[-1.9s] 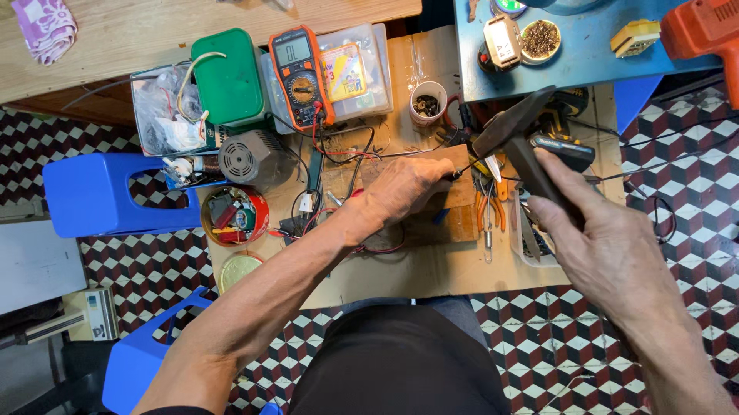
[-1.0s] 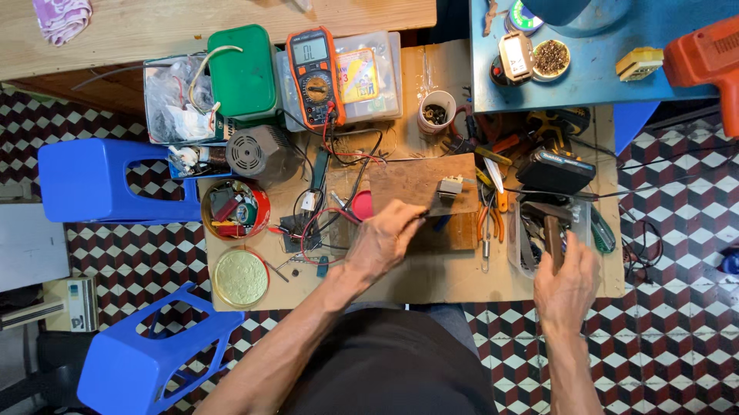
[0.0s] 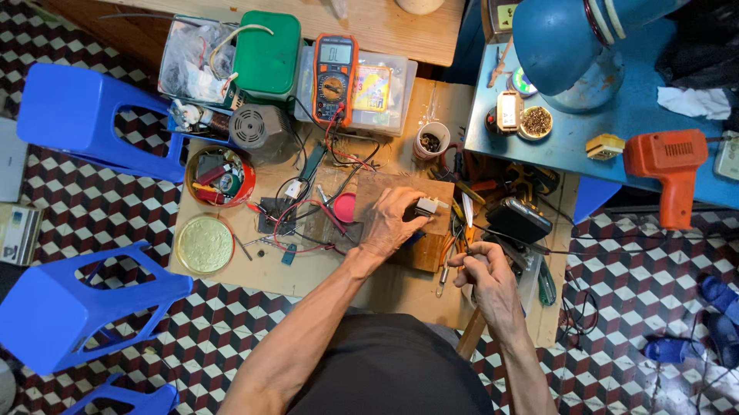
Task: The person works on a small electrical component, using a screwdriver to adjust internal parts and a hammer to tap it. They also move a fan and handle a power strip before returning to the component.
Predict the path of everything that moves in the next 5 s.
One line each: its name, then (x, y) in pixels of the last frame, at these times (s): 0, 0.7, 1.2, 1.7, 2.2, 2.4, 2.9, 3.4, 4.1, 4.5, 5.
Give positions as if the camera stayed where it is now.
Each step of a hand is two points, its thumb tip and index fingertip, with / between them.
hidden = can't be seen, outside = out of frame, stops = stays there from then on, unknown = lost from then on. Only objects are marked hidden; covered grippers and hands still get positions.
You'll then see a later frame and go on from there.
small transformer component: (426, 206) (415, 217) (429, 239) (416, 224) (407, 205) (408, 203) (408, 195) (413, 194) stops
thin dark screwdriver: (471, 251) (441, 210) (449, 240) (437, 236) (443, 232) (448, 227) (450, 209) (468, 209) (466, 198) (459, 198) (457, 199)
left hand: (426, 220)/(422, 195) (427, 230)/(420, 204) (435, 252)/(434, 226) (423, 231)/(417, 207) (393, 197)/(410, 198) (394, 196)/(409, 197) (394, 185)/(411, 193) (401, 180)/(414, 192) (410, 181)/(418, 203) stops
right hand: (469, 254)/(466, 248) (437, 218)/(431, 212) (450, 237)/(445, 234) (446, 224)/(437, 224) (450, 231)/(444, 223) (455, 226)/(449, 218) (454, 216)/(455, 204) (473, 210)/(459, 195) (446, 198)/(452, 189) (434, 196)/(444, 190) (433, 194)/(441, 190)

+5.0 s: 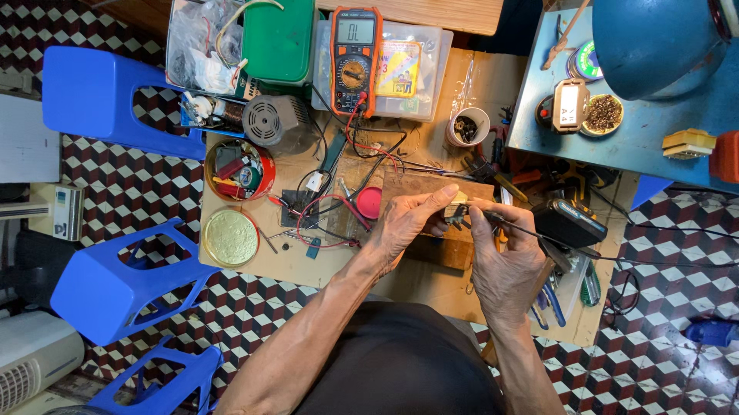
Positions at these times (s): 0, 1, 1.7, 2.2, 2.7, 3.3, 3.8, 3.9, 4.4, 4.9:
small transformer component: (455, 205) (436, 216) (379, 201) (389, 222) (375, 230) (369, 234) (373, 232) (374, 234) (383, 237) (377, 247)
thin dark screwdriver: (503, 221) (472, 229) hidden hidden hidden hidden hidden hidden hidden hidden
knife with orange handle: hidden hidden hidden hidden hidden hidden hidden hidden (502, 273) (488, 256)
orange-handled pliers: hidden hidden (478, 245) (478, 245) (478, 245) (478, 245) (478, 245) (478, 245) (475, 277) (477, 294)
left hand: (448, 190)/(453, 218) (426, 205)/(441, 208) (369, 203)/(379, 199) (380, 223)/(388, 217) (370, 232)/(377, 221) (364, 233)/(372, 224) (369, 233)/(377, 224) (370, 234)/(378, 225) (376, 237)/(385, 229) (372, 246)/(382, 239)
right hand: (473, 214)/(484, 208) (451, 225)/(456, 211) (572, 287)/(550, 303) (481, 262)/(482, 268) (488, 241)/(498, 241) (490, 245)/(493, 251) (490, 248)/(500, 248) (488, 250)/(498, 253) (479, 280)/(486, 279) (482, 262)/(494, 258)

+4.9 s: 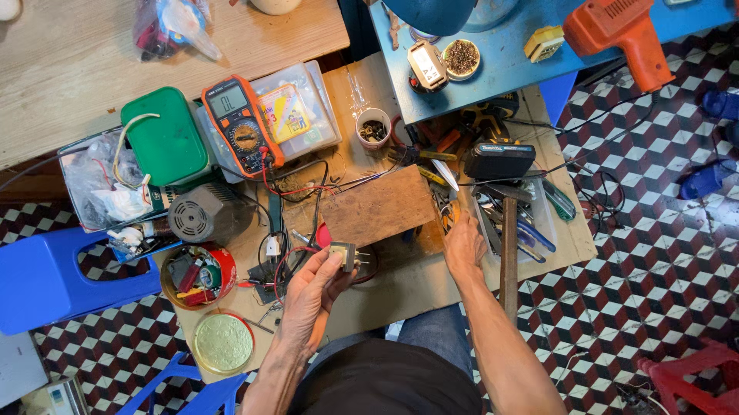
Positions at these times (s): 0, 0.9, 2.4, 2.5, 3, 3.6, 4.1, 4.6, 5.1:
small transformer component: (342, 256) (363, 193) (355, 186) (356, 187) (322, 204) (370, 201) (383, 195) stops
knife with orange handle: (457, 214) (477, 252) (433, 223) (437, 219) (414, 199) (422, 187) (409, 177) (385, 197) (380, 204)
left hand: (334, 257)/(344, 247) (350, 195)/(361, 182) (348, 193)/(353, 176) (347, 195)/(351, 178) (329, 211)/(315, 184) (390, 217)/(365, 177) (409, 204)/(380, 179) (396, 206)/(369, 180) (385, 210)/(371, 190)
right hand: (454, 222)/(463, 213) (519, 277)/(515, 259) (470, 241)/(463, 226) (471, 236)/(462, 223) (451, 190)/(447, 187) (433, 173)/(441, 169) (403, 177)/(413, 163) (371, 200)/(380, 188) (367, 207)/(376, 197)

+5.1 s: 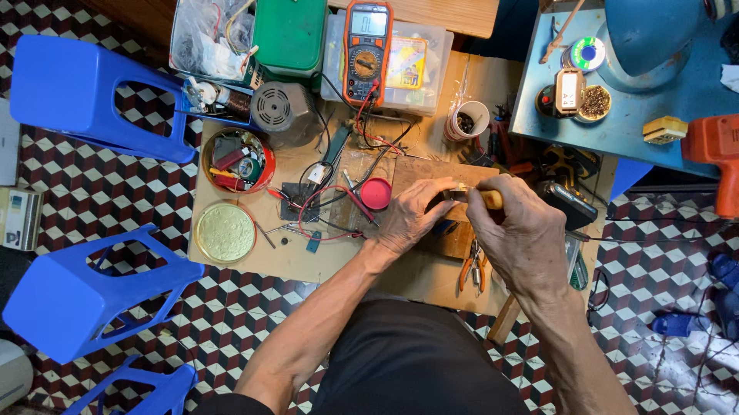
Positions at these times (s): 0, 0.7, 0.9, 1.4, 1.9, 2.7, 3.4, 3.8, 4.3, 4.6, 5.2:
hammer with wooden handle: (506, 316) (506, 316) (506, 316) (567, 310) outside outside outside (550, 318) (549, 266) (575, 268) (575, 268)
small transformer component: (455, 193) (472, 202) (477, 205) (494, 214) hidden hidden hidden (455, 210) (455, 189) (459, 188) (483, 177)
knife with orange handle: (482, 198) (480, 204) (475, 207) (479, 201) (476, 209) (476, 204) (476, 201) (429, 132) (401, 146) (405, 151) (422, 164)
left hand: (454, 206)/(453, 183) (468, 216)/(474, 193) (479, 216)/(480, 195) (489, 221)/(490, 202) (481, 229)/(466, 210) (474, 225)/(462, 202) (473, 221)/(465, 200) (443, 120)/(441, 128) (402, 121)/(401, 138) (404, 127)/(406, 141) (416, 147)/(421, 154)
right hand: (469, 195)/(482, 191) (507, 225)/(526, 204) (545, 271)/(557, 273) (528, 323)/(535, 318) (521, 320)/(545, 291) (518, 303)/(559, 263) (525, 320)/(568, 292) (531, 308)/(553, 298) (531, 275)/(549, 265) (494, 241)/(524, 214) (460, 193)/(494, 164)

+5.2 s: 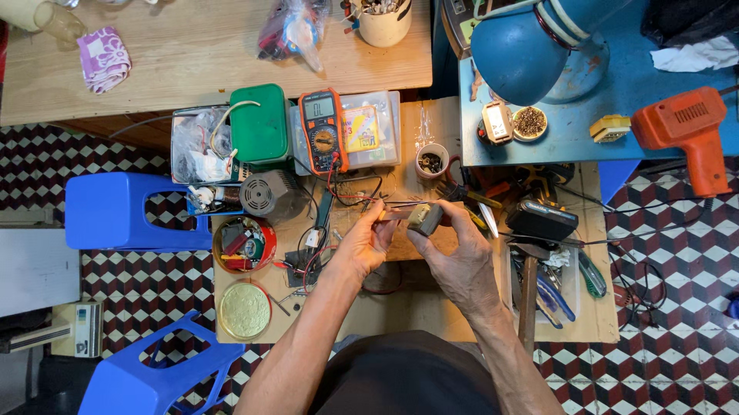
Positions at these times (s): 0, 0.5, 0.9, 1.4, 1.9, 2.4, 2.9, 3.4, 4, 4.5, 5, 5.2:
small transformer component: (425, 218) (436, 227) (434, 231) (443, 231) (431, 227) (430, 228) (440, 232) (440, 240) (425, 238) (425, 238) (427, 227) (434, 210)
knife with orange handle: (390, 210) (372, 181) (402, 184) (368, 185) (387, 212) (392, 213) (401, 218) (363, 215) (369, 225) (528, 299) (540, 265) (543, 244)
left hand: (380, 196)/(387, 201) (373, 169)/(380, 173) (420, 188)/(415, 179) (388, 190)/(385, 180) (402, 210)/(398, 202) (410, 214)/(405, 205) (418, 221)/(411, 209) (378, 210)/(377, 202) (386, 234)/(377, 205) (459, 289)/(434, 237) (439, 235)/(423, 215) (440, 227)/(432, 199)
right hand: (412, 236)/(436, 202) (422, 241)/(437, 212) (425, 245)/(434, 213) (428, 244)/(443, 217) (422, 245)/(429, 214) (422, 244)/(431, 213) (426, 247)/(442, 220) (422, 241)/(450, 233) (448, 236)/(458, 233) (543, 287)/(533, 286) (565, 259)/(561, 249) (559, 244)/(554, 233)

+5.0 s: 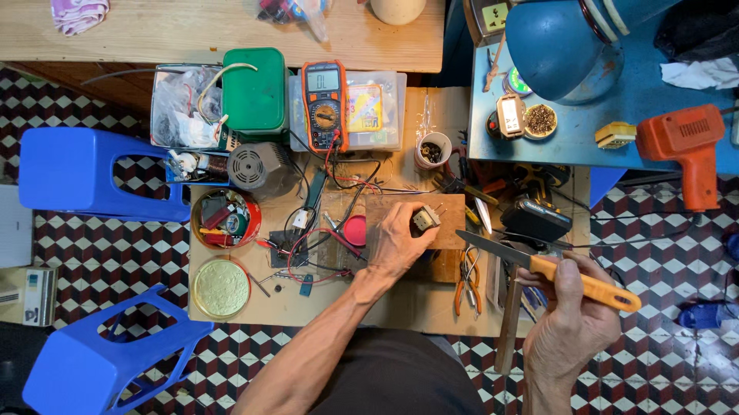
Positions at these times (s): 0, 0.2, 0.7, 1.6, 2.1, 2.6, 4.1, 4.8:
small transformer component: (425, 219) (433, 202) (448, 184) (444, 185) (445, 186) (445, 187) (363, 182) (433, 224)
knife with orange handle: (543, 266) (549, 246) (523, 210) (504, 206) (498, 206) (495, 211) (421, 215) hidden
left hand: (435, 228)/(421, 206) (438, 220)/(432, 191) (451, 202)/(449, 172) (449, 204)/(445, 175) (449, 205)/(444, 177) (449, 205)/(443, 177) (381, 193)/(364, 155) (437, 239)/(442, 196)
right hand: (569, 263)/(564, 253) (565, 247)/(560, 236) (528, 207)/(529, 199) (500, 202)/(502, 195) (492, 203)/(496, 197) (484, 205)/(490, 201) (437, 212)/(428, 207) (424, 246)/(439, 223)

